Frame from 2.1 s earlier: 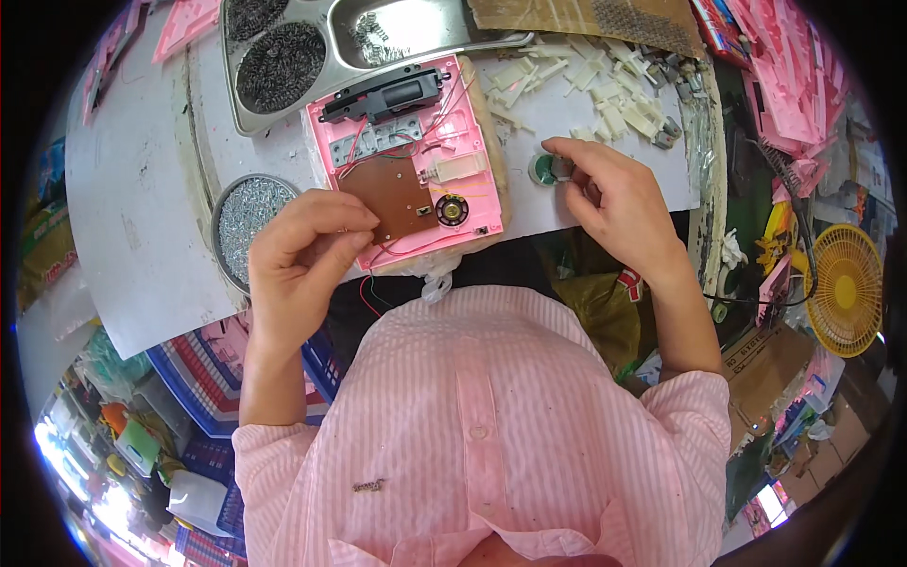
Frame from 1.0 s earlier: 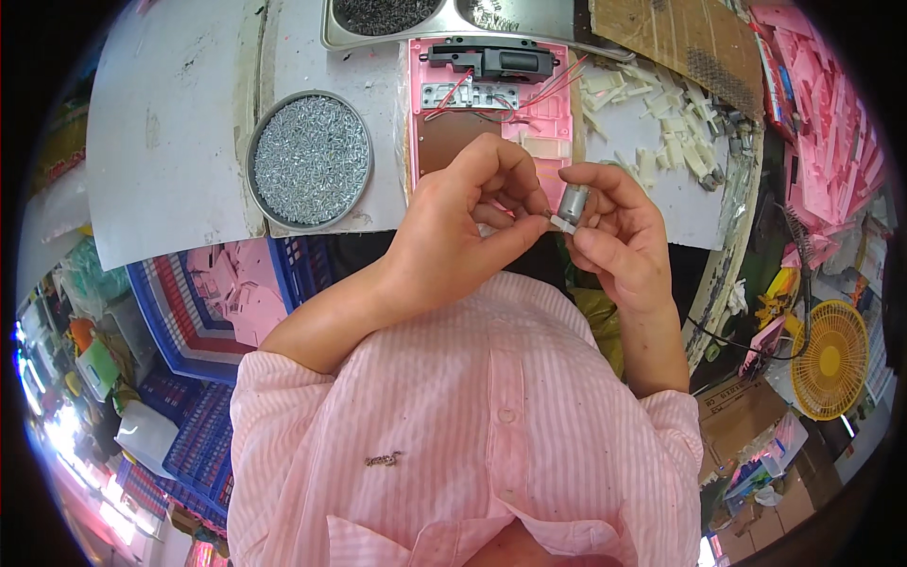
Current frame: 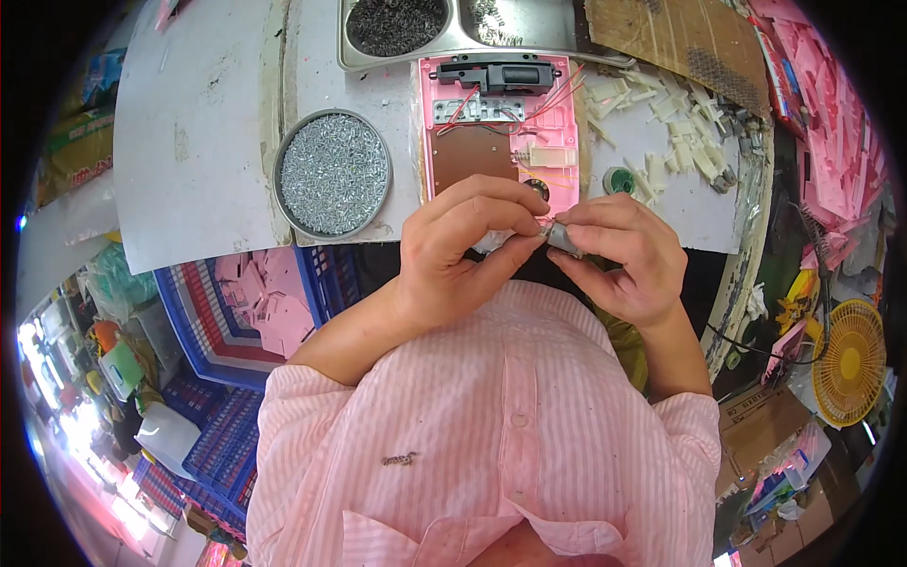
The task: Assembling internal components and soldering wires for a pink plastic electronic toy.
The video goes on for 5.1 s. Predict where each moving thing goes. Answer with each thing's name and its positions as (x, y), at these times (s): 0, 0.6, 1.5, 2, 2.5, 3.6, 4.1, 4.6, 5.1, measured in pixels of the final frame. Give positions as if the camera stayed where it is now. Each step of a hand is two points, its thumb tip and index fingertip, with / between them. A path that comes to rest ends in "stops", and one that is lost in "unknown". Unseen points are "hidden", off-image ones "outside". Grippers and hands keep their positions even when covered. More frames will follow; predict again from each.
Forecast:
small silver motor: (560, 235) (634, 166) (551, 116) stops
black soldering iron: (819, 247) (819, 247) (819, 247) (819, 247) (819, 247) hidden (682, 218) (659, 202) (653, 197)
left hand: (524, 234)/(528, 223) (546, 124)/(541, 105) (491, 103)/(482, 92) (496, 121)/(486, 96) (460, 121)/(443, 86) (533, 137)/(531, 127) (540, 126)/(537, 119) stops
right hand: (549, 252)/(574, 230) (624, 185)/(643, 151) (565, 127)/(572, 107) (520, 127)/(521, 111) (544, 172)/(545, 161) (827, 336)/(822, 336) (654, 215)/(678, 205) (631, 204)/(655, 191) (627, 204)/(652, 190)

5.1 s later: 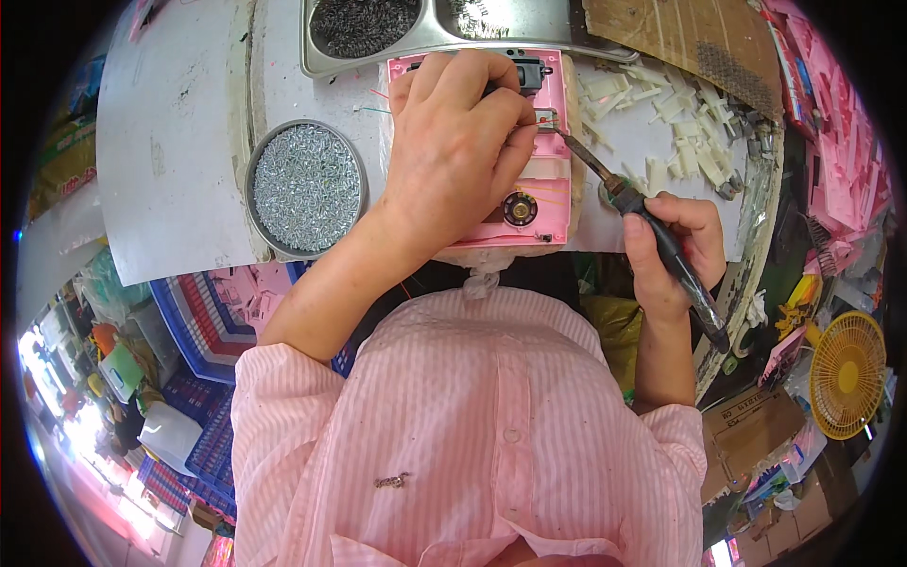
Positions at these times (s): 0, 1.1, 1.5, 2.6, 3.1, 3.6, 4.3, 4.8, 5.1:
black soldering iron: (653, 232) (688, 241) (677, 231) (666, 223) (710, 232) (604, 110) (539, 91) (540, 92) (559, 130)
left hand: (523, 130)/(523, 118) (523, 130)/(524, 118) (532, 128)/(527, 121) (534, 124)/(537, 112) (418, 156)/(401, 135) (506, 125)/(494, 117) (494, 121)/(492, 115) (497, 123)/(490, 118) (485, 110)/(477, 111)
right hand: (624, 219)/(652, 203) (657, 221)/(693, 209) (640, 209)/(671, 194) (631, 202)/(662, 187) (686, 205)/(716, 193) (562, 130)/(592, 64) (516, 107)/(527, 46) (517, 107)/(530, 46) (537, 133)/(564, 84)

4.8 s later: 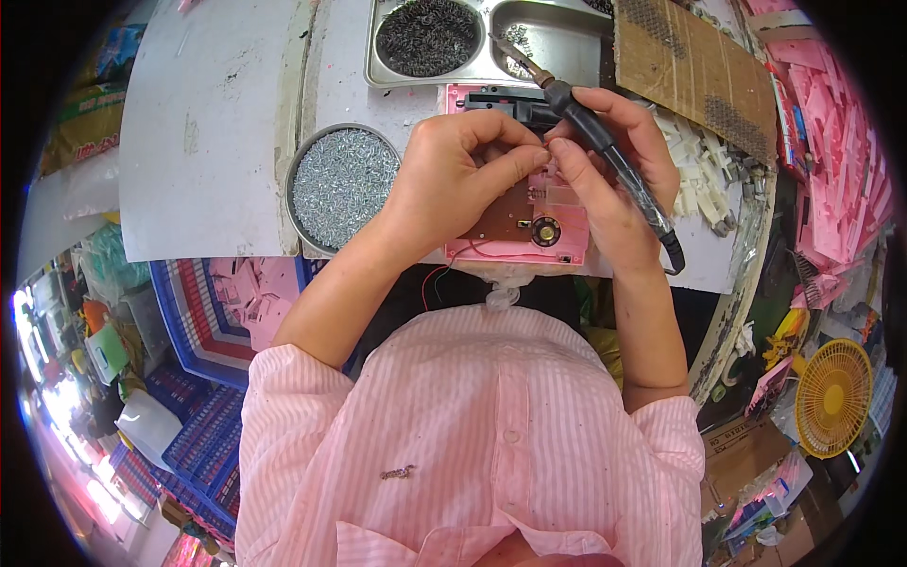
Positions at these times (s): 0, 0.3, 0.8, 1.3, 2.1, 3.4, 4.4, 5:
black soldering iron: (597, 136) (609, 166) (645, 227) (640, 223) (646, 221) (640, 209) (651, 219) (686, 239)
left hand: (538, 155)/(530, 150) (528, 143)/(520, 142) (519, 144)/(504, 139) (516, 139)/(502, 133) (516, 135)/(501, 132) (521, 135)/(505, 131) (521, 137)/(504, 134) (515, 140)/(505, 130)
right hand: (558, 144)/(575, 94) (571, 168)/(598, 129) (609, 213)/(636, 191) (606, 209)/(631, 185) (608, 210)/(635, 189) (603, 198)/(622, 177) (618, 208)/(636, 187) (659, 226)/(683, 207)

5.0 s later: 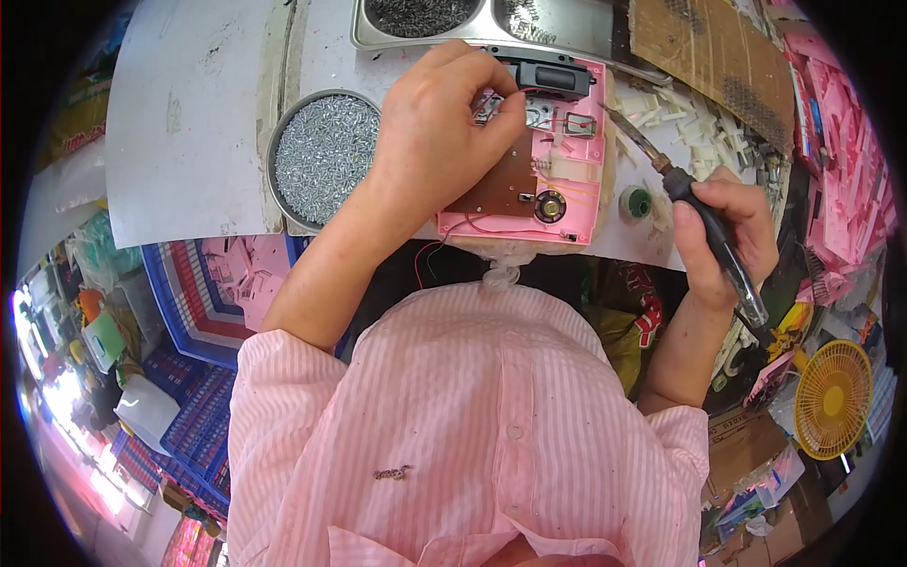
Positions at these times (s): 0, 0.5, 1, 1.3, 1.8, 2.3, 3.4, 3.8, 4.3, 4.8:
black soldering iron: (704, 223) (745, 275) (692, 284) (670, 277) (668, 274) (674, 275) (709, 278) (681, 284) (690, 284) (802, 397)
left hand: (517, 104)/(506, 93) (564, 192)/(569, 181) (546, 182)/(552, 171) (541, 178)/(541, 170) (538, 178)/(537, 171) (535, 178)/(531, 172) (553, 185)/(565, 171) (547, 192)/(557, 184) (545, 193)/(554, 185) (540, 183)/(553, 179)
right hand: (676, 207)/(702, 187) (717, 259)/(746, 245) (657, 272)/(679, 254) (634, 268)/(651, 248) (633, 267)/(651, 247) (640, 266)/(659, 248) (682, 266)/(703, 248) (645, 274)/(662, 254) (663, 275)/(680, 255) (811, 376)/(807, 382)

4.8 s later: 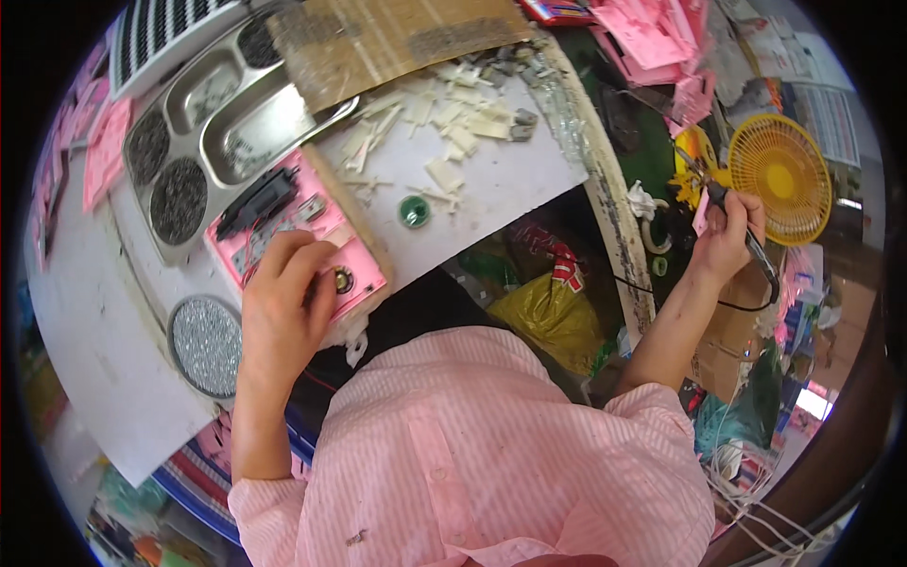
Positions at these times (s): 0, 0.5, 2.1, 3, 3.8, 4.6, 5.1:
black soldering iron: (734, 215) (711, 155) (642, 114) (642, 114) (642, 114) (642, 114) hidden
pink plastic cover: hidden hidden hidden outside (224, 173) (291, 251) (286, 253)
left hand: (323, 270)/(326, 261) (325, 278)/(326, 253) (290, 252)/(283, 229) (316, 319)/(319, 231) (206, 222)/(196, 172) (288, 315)/(233, 278) (233, 323)/(210, 304)
right hand: (729, 190)/(730, 197) (707, 135)/(696, 128) (324, 204)/(332, 192) outside/(753, 1) (336, 109)/(340, 57) (366, 262)/(336, 209) (327, 138)/(307, 106)

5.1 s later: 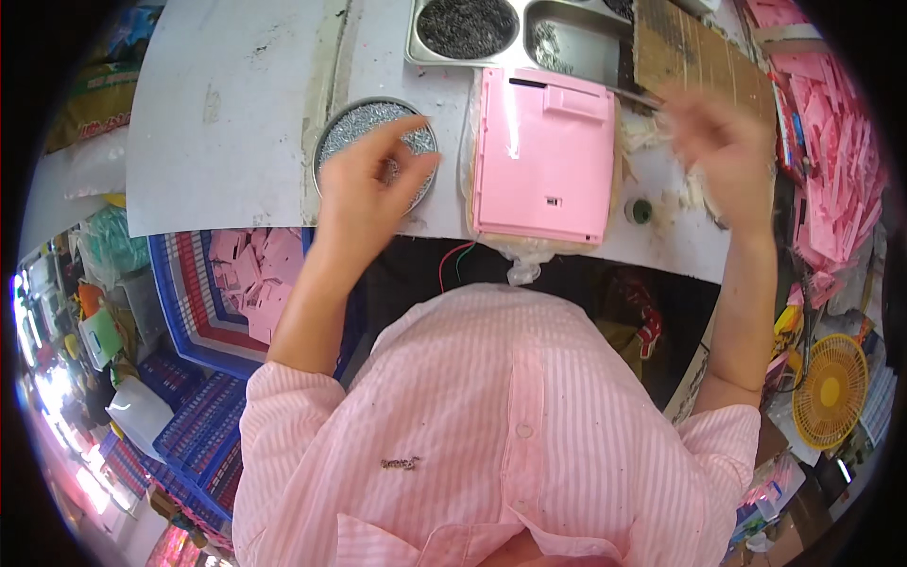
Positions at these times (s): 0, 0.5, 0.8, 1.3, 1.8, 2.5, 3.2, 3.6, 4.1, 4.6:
gray electric screwdriver: hidden outside (718, 169) (741, 257) (764, 280) (774, 286) (744, 291) (732, 304) (753, 297) (757, 190)
left hand: (434, 161)/(420, 128) (398, 152)/(375, 158) (497, 205)/(478, 196) (541, 254)/(531, 226) (541, 229)/(530, 231) (537, 200)/(535, 219) (561, 213)/(551, 209) (565, 227)/(562, 217) (581, 234)/(590, 220) (397, 165)/(388, 163)

